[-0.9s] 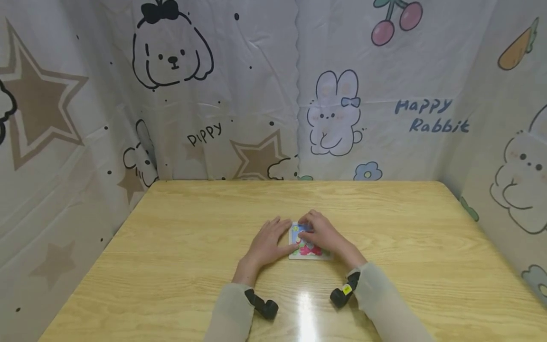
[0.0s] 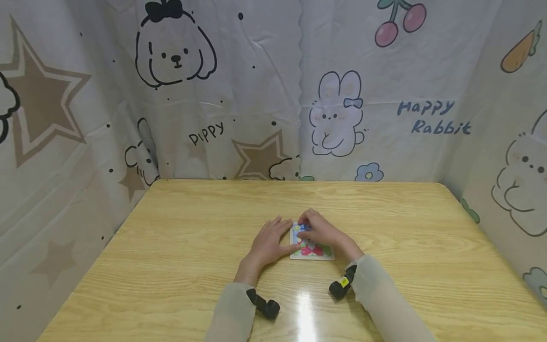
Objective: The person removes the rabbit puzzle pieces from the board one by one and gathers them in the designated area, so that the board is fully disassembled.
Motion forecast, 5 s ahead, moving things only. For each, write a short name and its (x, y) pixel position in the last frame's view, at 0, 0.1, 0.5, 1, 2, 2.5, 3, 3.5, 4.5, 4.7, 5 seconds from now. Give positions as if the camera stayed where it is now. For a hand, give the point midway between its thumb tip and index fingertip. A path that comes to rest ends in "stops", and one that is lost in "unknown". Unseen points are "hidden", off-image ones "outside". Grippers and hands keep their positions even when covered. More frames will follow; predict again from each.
blue puzzle piece with sun: (297, 229) (297, 229) (298, 227) (299, 228) (322, 229) (337, 230) (346, 230) (345, 231) hidden hidden hidden
right hand: (297, 227) (297, 227) (297, 225) (299, 223) (325, 224) (338, 225) (346, 225) (344, 226) (311, 225) (307, 226) (303, 227)

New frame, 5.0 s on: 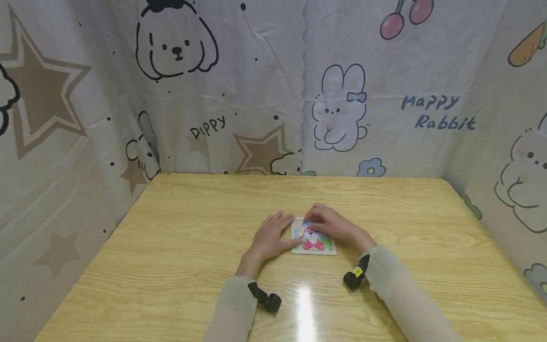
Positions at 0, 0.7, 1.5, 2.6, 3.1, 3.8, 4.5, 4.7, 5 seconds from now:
blue puzzle piece with pink patch: (309, 223) (308, 223) (309, 223) (316, 223) (328, 223) (345, 226) (362, 226) stops
right hand: (305, 222) (304, 223) (306, 220) (315, 217) (326, 219) (342, 219) (359, 219) (362, 220) (363, 220)

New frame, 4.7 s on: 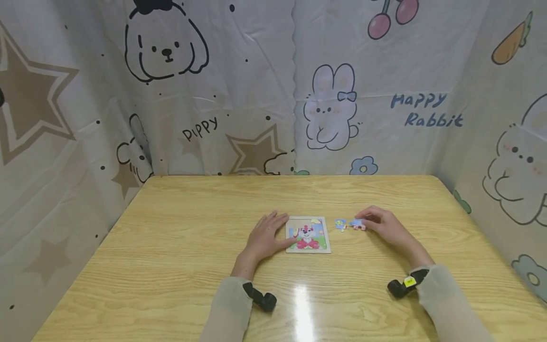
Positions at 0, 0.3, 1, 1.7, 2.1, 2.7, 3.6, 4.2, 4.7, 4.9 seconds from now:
right hand: (355, 217) (356, 218) (355, 218) (332, 220) (318, 222) (312, 224) (312, 224) (313, 220) stops

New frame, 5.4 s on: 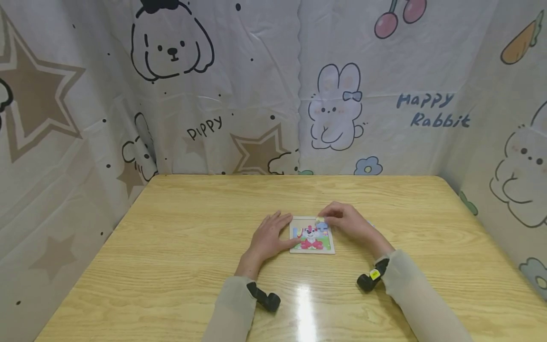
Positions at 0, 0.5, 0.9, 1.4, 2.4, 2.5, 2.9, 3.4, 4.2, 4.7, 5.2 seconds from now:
blue puzzle piece with yellow cloud: (321, 223) (331, 222) (344, 223) (359, 223) (383, 226) stops
right hand: (319, 216) (330, 215) (342, 214) (357, 215) (380, 217) (381, 217) (380, 217) (379, 219) (340, 219) (307, 223) (296, 228)

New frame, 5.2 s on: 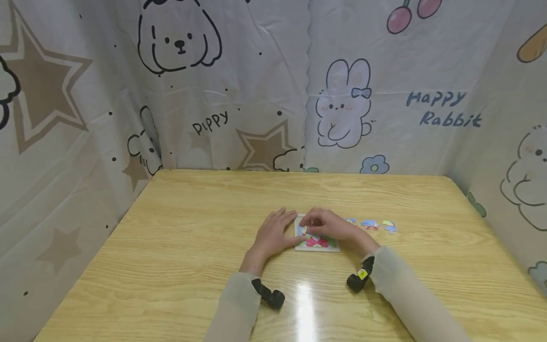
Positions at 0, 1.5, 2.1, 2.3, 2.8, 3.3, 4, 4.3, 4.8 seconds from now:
puzzle piece with rabbit ear: (303, 230) (308, 230) (325, 230) (331, 232) (344, 234) (352, 237) stops
right hand: (302, 226) (306, 223) (323, 224) (329, 224) (341, 227) (349, 229) (351, 232) (349, 232) (329, 227)

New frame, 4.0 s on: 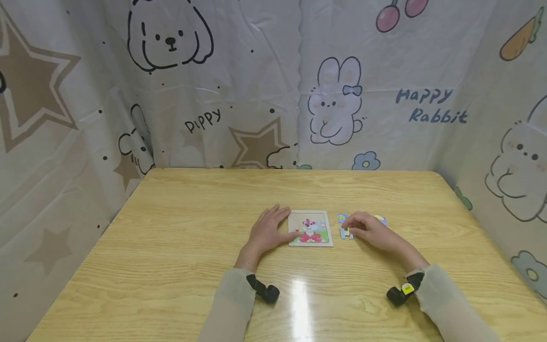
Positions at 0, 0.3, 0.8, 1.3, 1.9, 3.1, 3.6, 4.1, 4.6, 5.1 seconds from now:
puzzle piece with rabbit face: (309, 226) (309, 226) (309, 226) (310, 227) (310, 226) (313, 225) (329, 225) (346, 227) (360, 231) (366, 231)
right hand: (343, 227) (342, 228) (322, 223) (306, 222) (308, 222) (313, 219) (328, 221) (345, 222) (358, 225) (365, 225)

